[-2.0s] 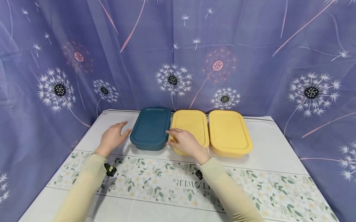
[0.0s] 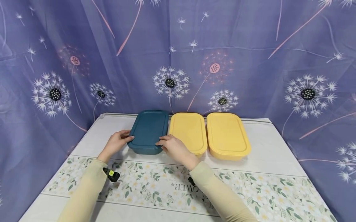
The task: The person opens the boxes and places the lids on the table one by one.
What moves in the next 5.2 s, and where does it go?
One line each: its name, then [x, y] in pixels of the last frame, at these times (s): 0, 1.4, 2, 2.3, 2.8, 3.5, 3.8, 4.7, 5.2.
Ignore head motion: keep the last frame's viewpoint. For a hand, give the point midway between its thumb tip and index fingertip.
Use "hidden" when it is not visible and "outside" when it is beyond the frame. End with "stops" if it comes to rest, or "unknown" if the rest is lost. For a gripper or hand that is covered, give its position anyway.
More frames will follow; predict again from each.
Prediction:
dark teal plastic lid: [149, 128] [140, 132] stops
dark teal plastic box: [149, 138] [140, 140] stops
left hand: [134, 133] [125, 137] [124, 137] [124, 137] [123, 138] [123, 138] [123, 138] [129, 138] [139, 148]
right hand: [160, 146] [151, 150] [153, 148] [153, 148] [152, 149] [156, 147] [152, 145] [153, 148] [154, 148]

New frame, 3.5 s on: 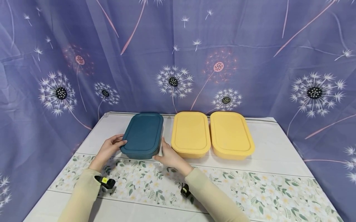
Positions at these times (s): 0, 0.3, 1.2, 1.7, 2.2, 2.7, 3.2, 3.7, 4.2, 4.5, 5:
left hand: [127, 137] [127, 137] [132, 137] [143, 147] [145, 151] stops

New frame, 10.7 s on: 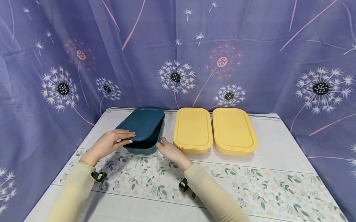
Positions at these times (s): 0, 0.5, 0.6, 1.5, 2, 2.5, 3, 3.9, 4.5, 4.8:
left hand: [134, 140] [137, 145] stops
right hand: [161, 139] [161, 139] [161, 139] [161, 139] [161, 139] [161, 139] [161, 138] [153, 138] [146, 146] [144, 147]

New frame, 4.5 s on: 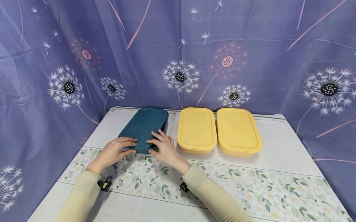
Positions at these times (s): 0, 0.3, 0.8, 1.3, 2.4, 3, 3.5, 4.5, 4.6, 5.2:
dark teal plastic lid: [143, 128] [142, 129] [140, 129] [138, 132] [138, 128] [131, 126] [127, 129] [125, 138] [126, 139] [126, 147]
left hand: [137, 150] [137, 149] [133, 149] [128, 150] [117, 145] [101, 135] [94, 129] [93, 130] [93, 131] [98, 135]
right hand: [150, 146] [148, 147] [151, 141] [158, 128] [166, 115] [166, 113] [167, 117] [165, 126] [164, 127] [162, 136]

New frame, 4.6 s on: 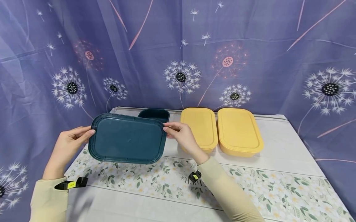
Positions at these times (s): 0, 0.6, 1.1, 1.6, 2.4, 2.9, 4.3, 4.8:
dark teal plastic lid: [127, 139] [128, 146] [126, 154] [125, 160] [124, 167] [124, 169] [117, 162] [117, 163]
left hand: [95, 130] [100, 134] [102, 140] [101, 146] [103, 152] [103, 156] [98, 150] [99, 150]
right hand: [165, 126] [163, 136] [160, 144] [157, 150] [156, 154] [154, 154] [147, 148] [146, 149]

